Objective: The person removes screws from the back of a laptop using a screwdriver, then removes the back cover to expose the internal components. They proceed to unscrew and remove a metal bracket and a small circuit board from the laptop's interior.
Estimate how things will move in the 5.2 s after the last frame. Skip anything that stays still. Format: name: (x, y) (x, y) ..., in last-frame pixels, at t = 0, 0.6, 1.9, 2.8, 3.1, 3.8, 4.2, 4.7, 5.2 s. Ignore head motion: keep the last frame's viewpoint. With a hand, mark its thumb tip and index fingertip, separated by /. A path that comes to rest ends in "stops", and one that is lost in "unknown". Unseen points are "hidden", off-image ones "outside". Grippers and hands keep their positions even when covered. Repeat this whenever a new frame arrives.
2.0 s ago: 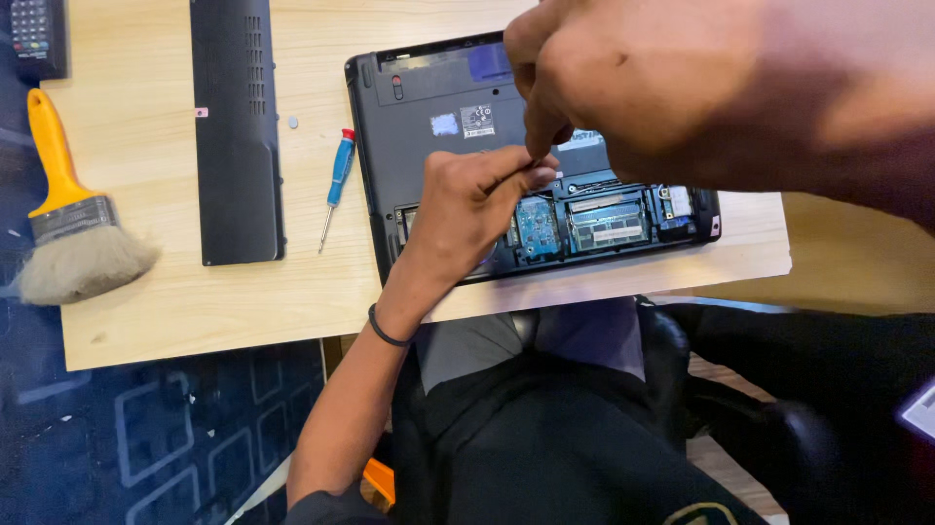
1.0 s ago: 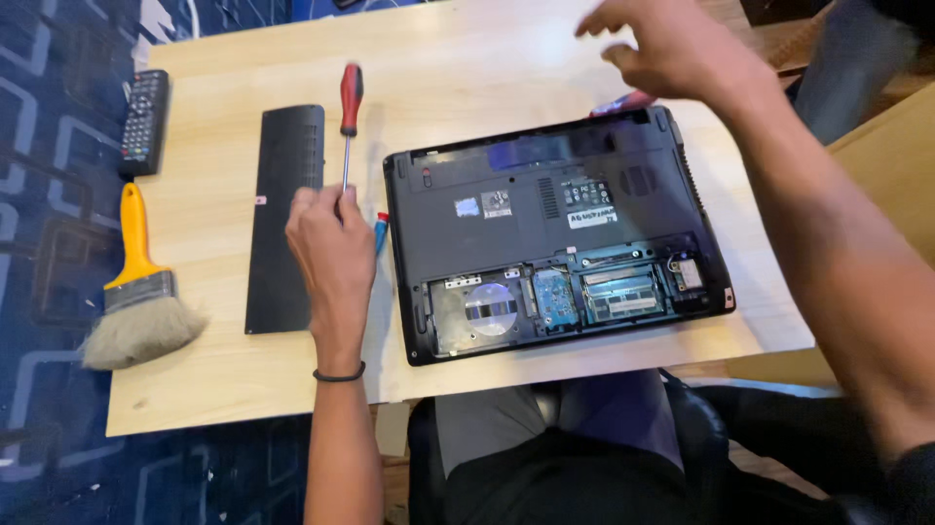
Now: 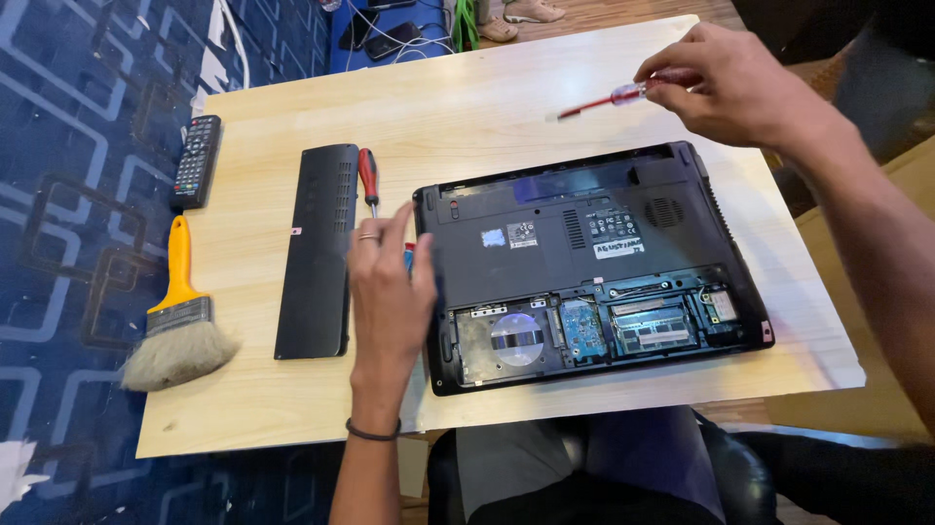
red and clear tester screwdriver: (628, 93) (566, 286) hidden (571, 277) (566, 279) (570, 288) (573, 293) (604, 272) (717, 272)
left hand: (429, 242)/(414, 203) (547, 318)/(557, 298) (561, 293)/(574, 292) (565, 289)/(572, 283) (574, 289)/(560, 295) (550, 293)/(570, 296) (569, 291)/(563, 297) (585, 297)/(590, 277) (677, 302)/(695, 279)
right hand: (648, 97)/(638, 87) (576, 284)/(555, 268) (561, 267)/(642, 273) (573, 292)/(548, 244) (567, 279)/(629, 273) (617, 262)/(590, 297) (565, 289)/(566, 293) (625, 270)/(624, 244) (761, 253)/(764, 206)

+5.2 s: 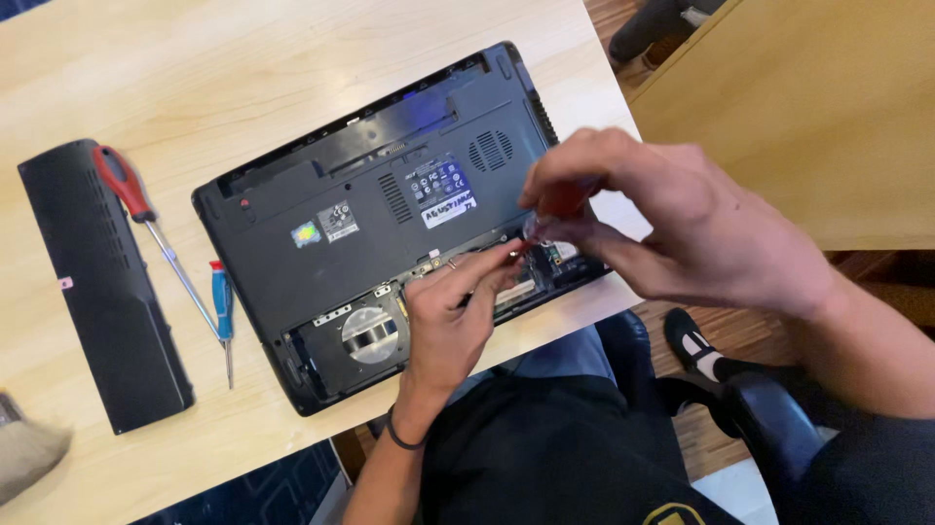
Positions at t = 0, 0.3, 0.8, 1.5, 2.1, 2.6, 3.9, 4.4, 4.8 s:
red and clear tester screwdriver: (536, 229) (549, 232) (623, 257) (685, 173) (531, 300) (597, 188) (313, 256) stops
large black-handled screwdriver: hidden hidden hidden hidden hidden hidden hidden outside (729, 324)
left hand: (506, 267)/(516, 242) (494, 246)/(530, 232) (534, 291)/(542, 286) (514, 315)/(498, 307) (431, 333)/(423, 317) (395, 310)/(388, 290) (316, 296)/(298, 272) (314, 298)/(297, 273) (303, 302)/(256, 267)
right hand: (547, 238)/(535, 188) (578, 230)/(598, 188) (662, 270)/(718, 225) (712, 164)/(749, 116) (569, 318)/(574, 310) (621, 167)/(621, 167) outside outside (699, 301)/(651, 285)

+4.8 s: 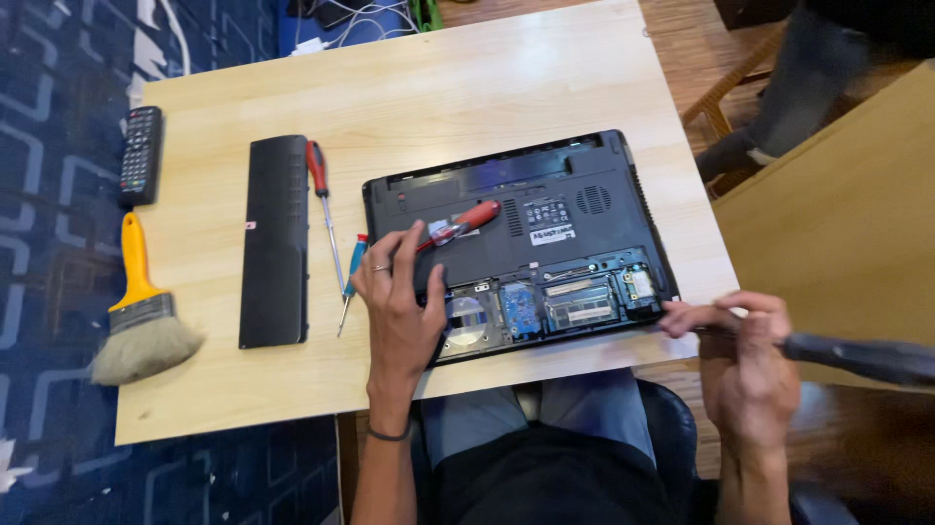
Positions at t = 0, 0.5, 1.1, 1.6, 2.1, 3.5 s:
large black-handled screwdriver: (796, 346) (551, 188) (559, 194) (528, 249) (510, 244) (520, 273)
left hand: (438, 266)/(425, 225) (517, 268)/(510, 224) (486, 264)/(512, 250) (506, 270)/(515, 267) (502, 270)/(512, 270) (509, 275)/(515, 258)
right hand: (772, 321)/(729, 309) (532, 198)/(510, 229) (545, 181)/(485, 211) (502, 292)/(474, 179) (488, 261)/(471, 236) (542, 274)/(522, 260)

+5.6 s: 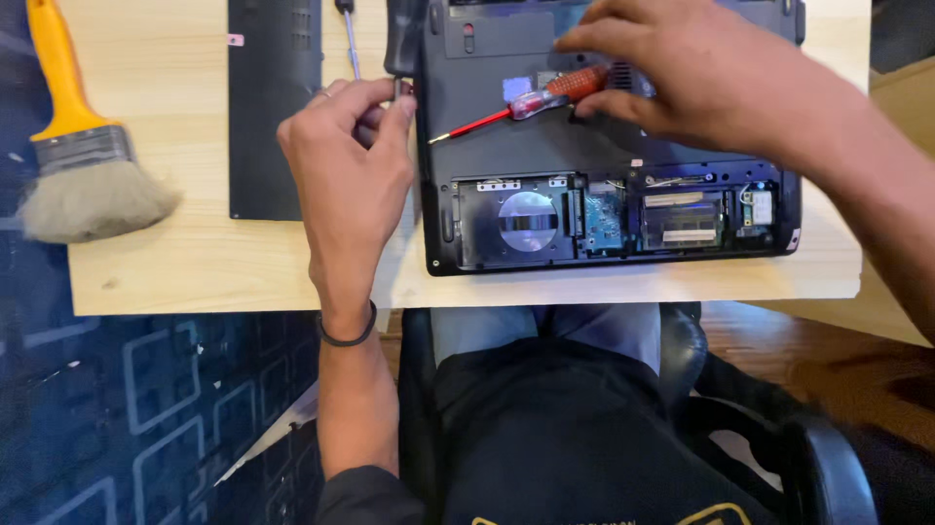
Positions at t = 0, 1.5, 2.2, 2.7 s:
red and clear tester screwdriver: (532, 104) (619, 155) (622, 169) (620, 157)
large black-handled screwdriver: (400, 70) (407, 117) stops
left hand: (411, 102)/(416, 95) (596, 172)/(608, 157) (587, 205)/(586, 174) (581, 236)/(574, 207)
right hand: (600, 102)/(568, 38) (647, 157)/(637, 127) (630, 183)/(647, 153) (632, 149)/(703, 166)

